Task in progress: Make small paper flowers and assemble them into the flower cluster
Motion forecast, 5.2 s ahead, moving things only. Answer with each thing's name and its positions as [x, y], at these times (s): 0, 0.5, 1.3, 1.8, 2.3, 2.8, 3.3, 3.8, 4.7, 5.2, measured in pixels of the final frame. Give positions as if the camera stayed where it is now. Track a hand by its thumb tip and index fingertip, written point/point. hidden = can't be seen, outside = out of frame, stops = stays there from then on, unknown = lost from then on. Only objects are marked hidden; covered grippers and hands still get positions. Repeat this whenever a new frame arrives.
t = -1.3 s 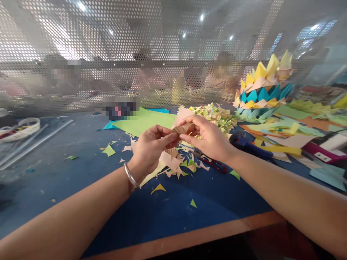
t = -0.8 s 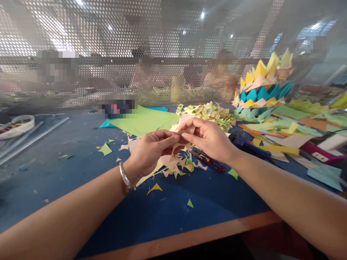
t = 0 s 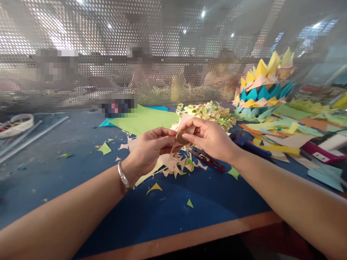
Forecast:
round brown template disc: [182, 138] [181, 140] [170, 134] [175, 132] [174, 129] [171, 129] [176, 132] [176, 133] stops
pale pink paper piece: [185, 123] [183, 129] [169, 123] [172, 121] [168, 116] [166, 116] [172, 120] [172, 121] [174, 122] [176, 122]
small dark red scissors: [210, 161] [210, 161] [203, 155] [189, 151] [191, 137] [185, 131] [186, 132] stops
left hand: [179, 138]/[177, 136] [186, 142]/[181, 143] [175, 133]/[168, 135] [180, 134]/[177, 134] [177, 130]/[175, 131] [174, 130]/[170, 130] [176, 135]/[173, 135] [178, 136]/[174, 136] [179, 136]/[173, 137] [181, 135]/[170, 138]
right hand: [181, 137]/[179, 134] [180, 140]/[176, 127] [199, 149]/[207, 149] [185, 140]/[191, 143] [185, 121]/[184, 140] [185, 125]/[189, 140] [185, 126]/[198, 140] [185, 127]/[196, 141] [185, 129]/[195, 144] [185, 131]/[194, 145]

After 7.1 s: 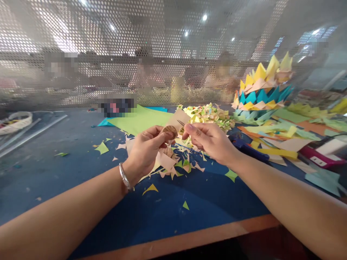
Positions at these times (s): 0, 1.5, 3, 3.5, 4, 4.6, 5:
round brown template disc: [170, 132] [172, 134] [178, 139] [176, 133] [173, 130] [175, 132] [175, 132]
pale pink paper piece: [178, 121] [182, 127] [171, 134] [169, 127] [165, 123] [167, 123] [168, 124]
small dark red scissors: [185, 126] [183, 132] [192, 127] [192, 123] [183, 129] [184, 132] [184, 134]
left hand: [174, 133]/[170, 137] [180, 138]/[178, 140] [180, 141]/[167, 124] [181, 137]/[177, 136] [178, 134]/[170, 136] [182, 137]/[173, 139] [182, 138]/[173, 139]
right hand: [185, 127]/[186, 142] [181, 135]/[194, 148] [181, 136]/[185, 138] [180, 131]/[185, 135] [184, 125]/[187, 144] [184, 128]/[191, 147] [185, 127]/[190, 146]

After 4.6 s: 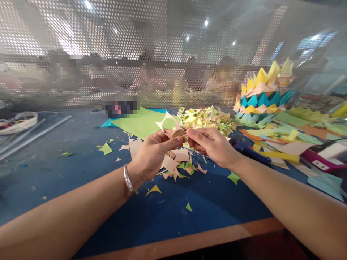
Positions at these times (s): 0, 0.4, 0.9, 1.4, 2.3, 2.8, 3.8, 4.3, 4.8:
pale pink paper piece: [172, 126] [172, 126] [173, 126] [174, 125] [176, 127] [177, 128] [179, 131] [179, 133] [181, 134]
left hand: [186, 139]/[177, 141] [186, 140]/[177, 141] [187, 140]/[180, 142] [184, 139]/[181, 141] [183, 138]/[184, 139] [184, 140]/[186, 139] [182, 144]/[182, 148] [182, 144]/[183, 149] [182, 145]/[186, 147]
right hand: [188, 130]/[195, 149] [189, 129]/[194, 148] [189, 129]/[196, 149] [189, 131]/[198, 149] [187, 136]/[199, 150] [187, 138]/[201, 150] [184, 141]/[202, 150] stops

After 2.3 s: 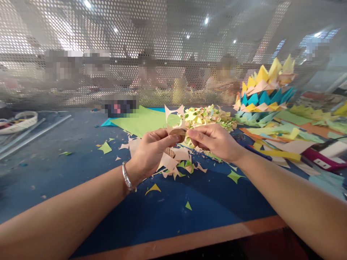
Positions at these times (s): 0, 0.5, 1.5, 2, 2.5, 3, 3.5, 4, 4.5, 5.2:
round brown template disc: [178, 134] [178, 136] [176, 138] [176, 138] [177, 139] [177, 140] [175, 137] [179, 143] [179, 138] [173, 134]
pale pink paper piece: [175, 126] [176, 126] [178, 130] [178, 132] [181, 133] [180, 134] [180, 134] [183, 136] [183, 133] [179, 131]
small dark red scissors: [188, 135] [187, 135] [186, 138] [186, 139] [187, 139] [186, 140] [185, 137] [190, 136] [192, 129] [184, 134]
left hand: [182, 137]/[184, 137] [184, 139]/[186, 138] [181, 142]/[181, 147] [181, 143]/[182, 147] [182, 144]/[186, 146] [182, 144]/[185, 148] [180, 141]/[185, 143] [186, 147]/[183, 155] [184, 138]/[181, 141] [175, 133]/[174, 135]
right hand: [187, 134]/[199, 149] [186, 136]/[201, 148] [184, 139]/[202, 148] [183, 140]/[204, 147] [183, 142]/[202, 149] [184, 140]/[204, 148] [183, 141]/[204, 146] [181, 145]/[186, 142] [182, 140]/[188, 137] [184, 130]/[188, 148]

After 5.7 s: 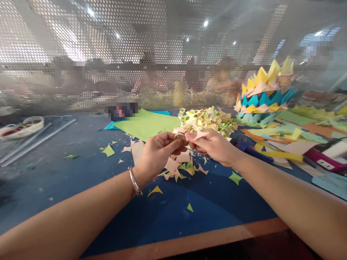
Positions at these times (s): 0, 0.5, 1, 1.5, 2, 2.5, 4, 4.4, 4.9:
pale pink paper piece: [183, 132] [183, 132] [183, 131] [182, 132] [182, 132] [182, 133] [182, 138] [182, 140] hidden
right hand: [185, 134]/[196, 149] [185, 135]/[196, 150] [186, 132]/[196, 150] [187, 134]/[198, 150] [187, 134]/[199, 150] [187, 135]/[200, 149] [186, 141]/[206, 149] [186, 138]/[203, 149] [186, 143]/[205, 150]

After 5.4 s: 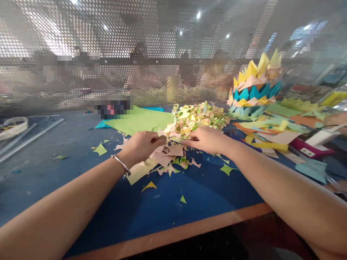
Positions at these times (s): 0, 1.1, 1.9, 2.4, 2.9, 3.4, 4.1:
small dark red scissors: [182, 140] [187, 144] [187, 146] [188, 143] [184, 137] [181, 133] [183, 128]
pale pink paper piece: [162, 157] [162, 157] [162, 157] [162, 157] [161, 154] [159, 139] [171, 132]
left hand: [168, 142]/[153, 151] [167, 149]/[166, 149] [173, 148]/[174, 149] [154, 147]/[150, 148] [160, 148]/[157, 148] [161, 133]/[151, 140] [172, 127]/[166, 131]
right hand: [180, 143]/[200, 146] [184, 149]/[200, 150] [188, 153]/[193, 149] [189, 149]/[193, 147] [183, 143]/[189, 141] [176, 140]/[177, 141] [177, 136]/[187, 138]

